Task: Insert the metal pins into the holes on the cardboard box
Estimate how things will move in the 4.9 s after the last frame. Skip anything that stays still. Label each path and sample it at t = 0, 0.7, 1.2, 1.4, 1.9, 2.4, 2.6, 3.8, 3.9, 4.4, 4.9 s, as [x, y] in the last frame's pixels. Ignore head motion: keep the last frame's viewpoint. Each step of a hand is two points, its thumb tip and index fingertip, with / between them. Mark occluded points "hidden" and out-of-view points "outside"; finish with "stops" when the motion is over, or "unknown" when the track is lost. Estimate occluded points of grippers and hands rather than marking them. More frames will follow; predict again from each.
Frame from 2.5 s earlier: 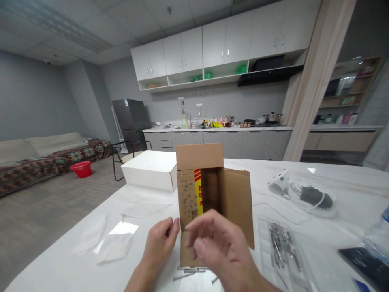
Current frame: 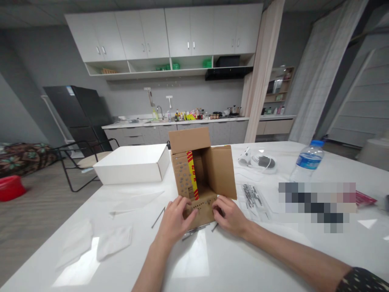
left hand: [193, 209]/[190, 207] [198, 209]/[198, 212] [197, 205]/[199, 206] [196, 205]/[198, 205] [189, 204]/[191, 204] [190, 204]/[192, 203] [194, 207]/[196, 206] [188, 205]/[189, 209] [187, 205]/[188, 208] [184, 204]/[184, 206] [185, 204]/[185, 207]
right hand: [217, 210]/[214, 211] [215, 216]/[212, 218] [215, 218]/[209, 216] [215, 218]/[209, 216] [215, 217]/[209, 216] [214, 218]/[209, 216] [215, 218]/[209, 216] [215, 217]/[209, 215] [215, 217]/[209, 215] [219, 225]/[216, 224] [217, 231]/[217, 230]

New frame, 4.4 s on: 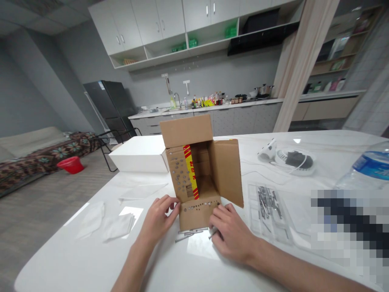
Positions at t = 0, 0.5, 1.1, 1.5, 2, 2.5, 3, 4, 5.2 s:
metal pin: [213, 234] [211, 235] [209, 236] [211, 234] [207, 229] [204, 229] [202, 221] [190, 210] hidden
metal pin: hidden hidden hidden [196, 231] [196, 231] [196, 231] [196, 231] [196, 231] [187, 235]
right hand: [218, 233]/[214, 232] [215, 240]/[214, 238] [212, 238]/[212, 238] [214, 234]/[211, 239] [209, 235]/[201, 228] [205, 235]/[199, 226] [203, 224]/[196, 221] [193, 213]/[189, 215] [191, 238]/[191, 241]

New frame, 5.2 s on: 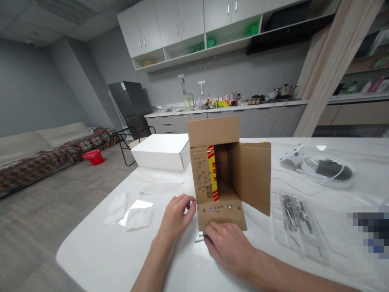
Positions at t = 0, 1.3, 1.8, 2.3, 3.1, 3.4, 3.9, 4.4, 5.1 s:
metal pin: [203, 235] [206, 232] [209, 232] [212, 222] [214, 208] [213, 207] hidden hidden hidden
right hand: [209, 238]/[209, 242] [213, 229]/[209, 233] [219, 227]/[209, 229] [220, 227]/[215, 234] [223, 212]/[217, 211] [221, 212]/[216, 215] [208, 243]/[207, 241] [208, 247]/[208, 250] [211, 237]/[205, 240]

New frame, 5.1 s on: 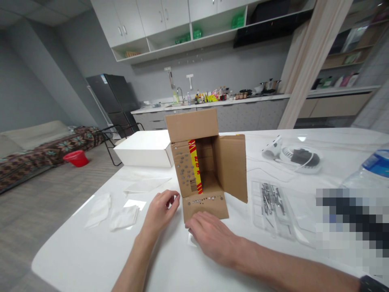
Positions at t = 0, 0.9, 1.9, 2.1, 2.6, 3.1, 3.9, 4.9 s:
metal pin: [190, 231] [191, 224] [194, 211] [194, 207] [197, 201] [200, 201] hidden hidden
right hand: [195, 228]/[189, 231] [193, 224]/[192, 225] [197, 215]/[191, 216] [197, 214]/[190, 212] [205, 203]/[196, 202] [204, 203]/[199, 203] [197, 230]/[197, 232] [196, 226]/[196, 231]

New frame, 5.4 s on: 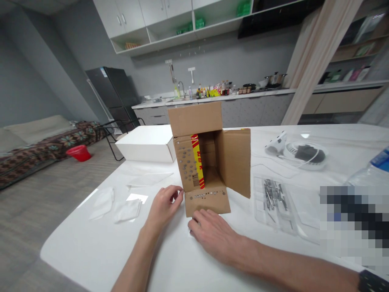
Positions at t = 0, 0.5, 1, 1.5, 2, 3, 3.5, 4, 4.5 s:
metal pin: hidden hidden hidden hidden hidden [193, 220] [192, 213] [197, 205] [197, 203]
right hand: [197, 228]/[195, 231] [210, 224]/[202, 226] [209, 227]/[202, 228] [205, 228]/[200, 231] [208, 227]/[202, 231] [197, 221]/[188, 221] [198, 223]/[188, 222] [201, 216]/[191, 214] [201, 210]/[192, 207]

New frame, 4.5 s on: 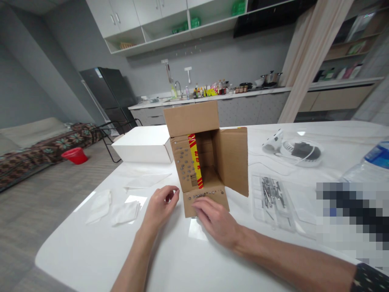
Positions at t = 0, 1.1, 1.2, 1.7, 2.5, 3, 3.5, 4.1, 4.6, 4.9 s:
metal pin: hidden hidden hidden [194, 221] [196, 226] [201, 228] [189, 222] [193, 208] [200, 202] [200, 201]
right hand: [200, 210]/[190, 208] [198, 220]/[198, 220] [198, 220]/[199, 219] [201, 220]/[200, 222] [215, 224]/[203, 222] [214, 226]/[210, 225] [202, 222]/[199, 224] [197, 219]/[190, 217] [198, 210]/[195, 212] [198, 208]/[196, 210]

